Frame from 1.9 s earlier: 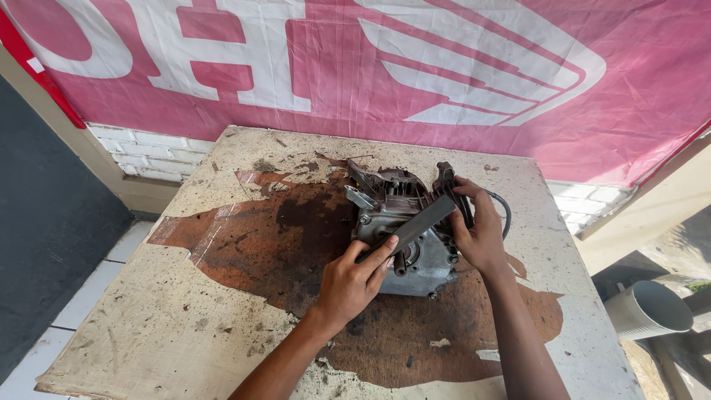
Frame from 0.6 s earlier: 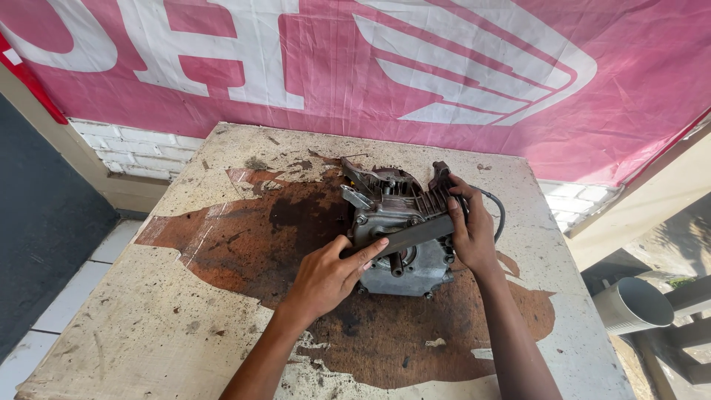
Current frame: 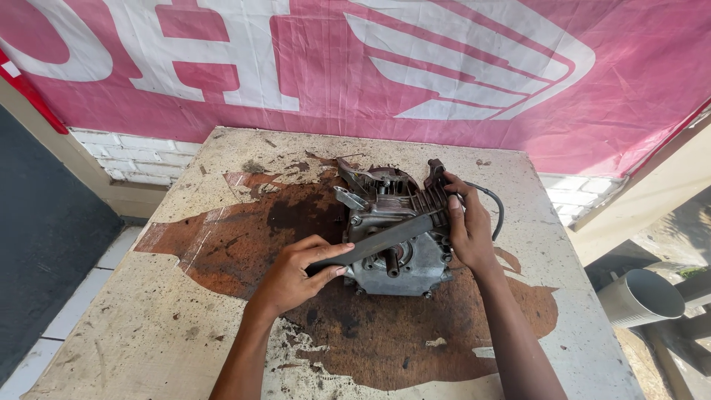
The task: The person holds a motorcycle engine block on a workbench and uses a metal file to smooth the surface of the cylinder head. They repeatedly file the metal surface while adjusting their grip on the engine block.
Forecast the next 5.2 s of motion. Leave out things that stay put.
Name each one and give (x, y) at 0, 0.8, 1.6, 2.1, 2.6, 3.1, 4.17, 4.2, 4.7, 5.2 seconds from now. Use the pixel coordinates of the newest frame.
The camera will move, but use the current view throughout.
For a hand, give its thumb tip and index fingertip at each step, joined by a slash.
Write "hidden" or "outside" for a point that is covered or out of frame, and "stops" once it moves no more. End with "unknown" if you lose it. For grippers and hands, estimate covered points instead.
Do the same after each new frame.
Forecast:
flat dark metal file: (374, 243) (390, 235) (395, 237) (399, 232) (394, 230) (391, 233) (378, 233) (380, 231) (372, 233) (386, 230)
left hand: (339, 270)/(350, 245) (357, 259)/(366, 240) (364, 259)/(372, 239) (370, 260)/(377, 238) (365, 259)/(372, 236) (360, 258)/(368, 237) (350, 255)/(356, 231) (350, 256)/(356, 232) (343, 256)/(348, 232) (357, 260)/(362, 236)

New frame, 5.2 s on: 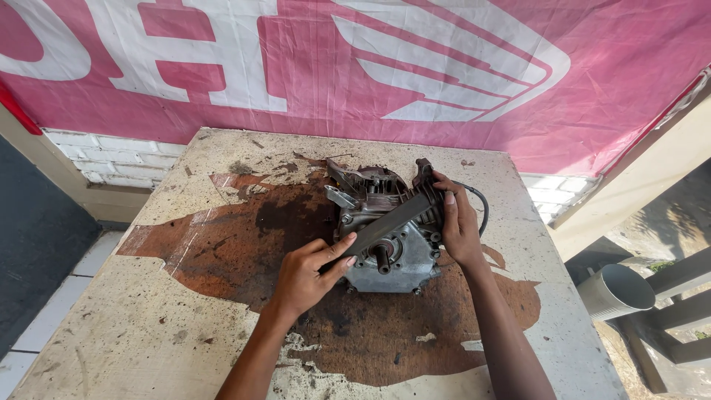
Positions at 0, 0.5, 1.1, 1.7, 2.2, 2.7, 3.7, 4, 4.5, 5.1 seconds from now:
flat dark metal file: (377, 230) (387, 232) (386, 237) (392, 236) (388, 235) (381, 235) (377, 235) (386, 231) (381, 231) (377, 230)
left hand: (348, 260)/(354, 236) (361, 260)/(365, 236) (358, 263)/(363, 239) (364, 264)/(369, 240) (361, 263)/(368, 239) (353, 263)/(360, 238) (346, 260)/(354, 237) (357, 258)/(365, 235) (350, 259)/(356, 234) (347, 261)/(352, 235)

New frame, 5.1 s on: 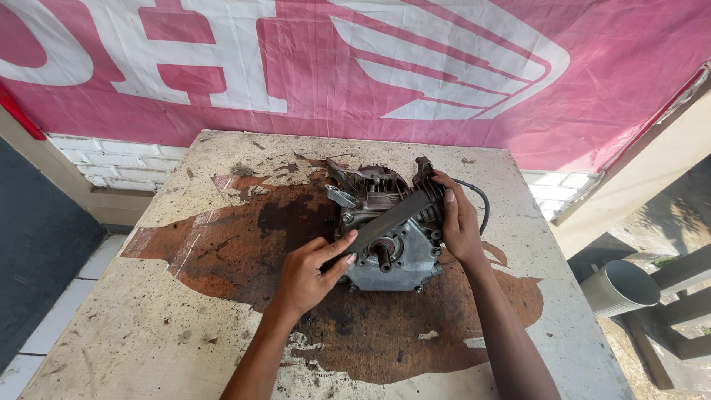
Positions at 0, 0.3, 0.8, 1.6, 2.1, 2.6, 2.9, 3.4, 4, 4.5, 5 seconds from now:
left hand: (348, 259)/(353, 233) (335, 256)/(341, 230) (354, 256)/(360, 232) (334, 255)/(342, 229) (339, 256)/(345, 230) (339, 257)/(345, 231) (362, 256)/(367, 230) (352, 257)/(358, 231) (360, 256)/(365, 229) (353, 256)/(359, 228) (345, 254)/(349, 227)

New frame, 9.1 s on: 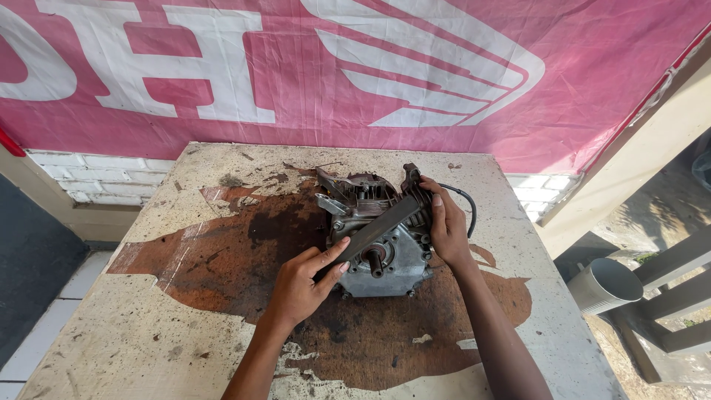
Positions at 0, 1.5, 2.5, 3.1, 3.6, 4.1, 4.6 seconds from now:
flat dark metal file: (369, 234) (359, 233) (358, 231) (360, 231) (350, 232) (367, 233) (359, 232)
left hand: (342, 264)/(347, 238) (331, 261)/(336, 235) (333, 261)/(337, 236) (333, 261)/(338, 236) (322, 260)/(327, 235) (339, 263)/(342, 236) (331, 266)/(338, 237)

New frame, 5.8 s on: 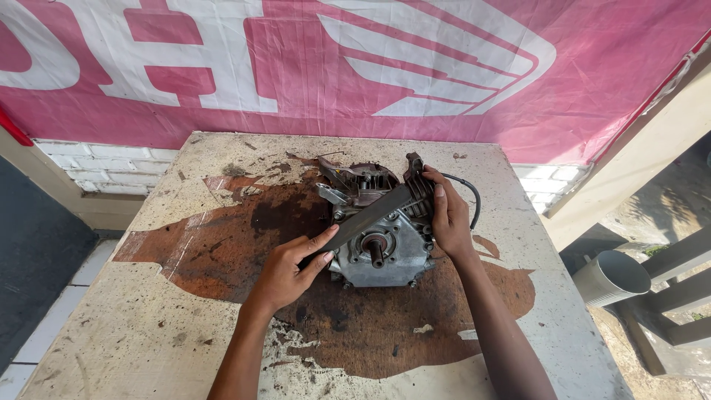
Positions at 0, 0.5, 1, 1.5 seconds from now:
flat dark metal file: (358, 222) (367, 223) (379, 224) (365, 224)
left hand: (326, 253)/(334, 225) (335, 256)/(342, 228) (351, 258)/(358, 230) (336, 253)/(342, 231)

